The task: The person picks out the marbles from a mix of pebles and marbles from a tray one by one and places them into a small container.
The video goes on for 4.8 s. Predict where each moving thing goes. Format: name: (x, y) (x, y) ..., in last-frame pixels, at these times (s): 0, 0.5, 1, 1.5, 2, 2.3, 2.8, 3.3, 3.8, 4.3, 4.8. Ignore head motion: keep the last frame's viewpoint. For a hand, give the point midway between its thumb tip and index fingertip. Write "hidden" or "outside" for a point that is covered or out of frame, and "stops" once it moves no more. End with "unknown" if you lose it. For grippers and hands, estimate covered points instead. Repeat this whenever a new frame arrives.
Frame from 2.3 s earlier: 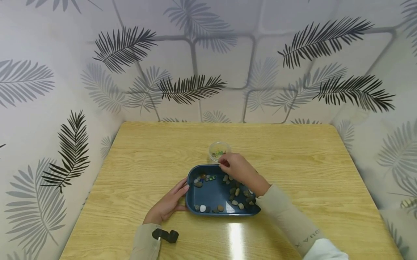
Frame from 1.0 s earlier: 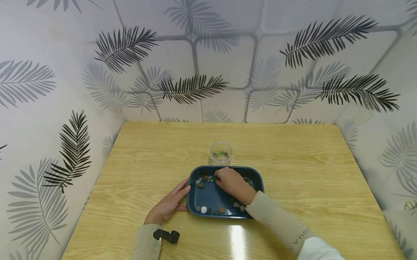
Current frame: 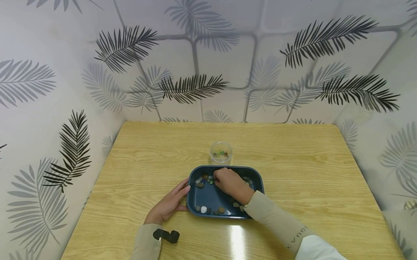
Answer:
green glass marble: hidden (216, 180) (215, 180) (215, 176) (221, 163) (224, 158) (223, 158) (224, 158) (225, 158) hidden hidden
right hand: (216, 177) (216, 178) (215, 176) (215, 172) (221, 160) (223, 156) (223, 156) (222, 156) (224, 157) (217, 169) (214, 176)

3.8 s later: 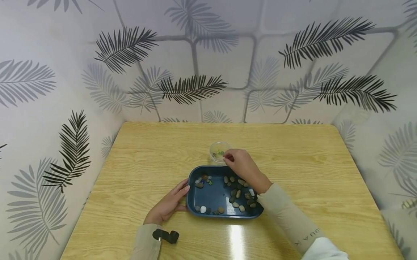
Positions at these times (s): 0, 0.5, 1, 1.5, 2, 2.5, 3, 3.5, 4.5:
right hand: (223, 157) (217, 169) (213, 176) (212, 177) stops

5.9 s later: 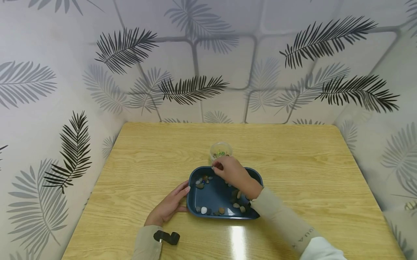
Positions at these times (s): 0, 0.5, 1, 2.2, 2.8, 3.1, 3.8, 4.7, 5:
green glass marble: (212, 168) (222, 157) (223, 157) (222, 157) hidden hidden hidden hidden hidden
right hand: (213, 165) (221, 156) (223, 155) (221, 156) (214, 164) (211, 169) (207, 176) (204, 178) (204, 178)

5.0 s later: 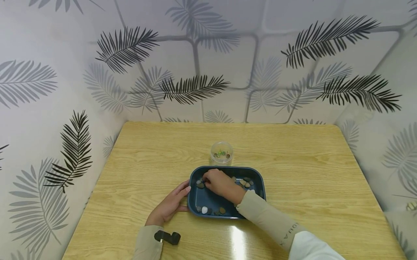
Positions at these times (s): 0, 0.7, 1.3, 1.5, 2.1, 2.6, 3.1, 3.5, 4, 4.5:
blue glass marble: (205, 181) (205, 182) (206, 182) (206, 180) (211, 167) (221, 157) stops
right hand: (205, 178) (206, 180) (206, 178) (207, 176) (212, 165) (221, 155) (223, 155) (222, 156) (223, 155) (224, 154)

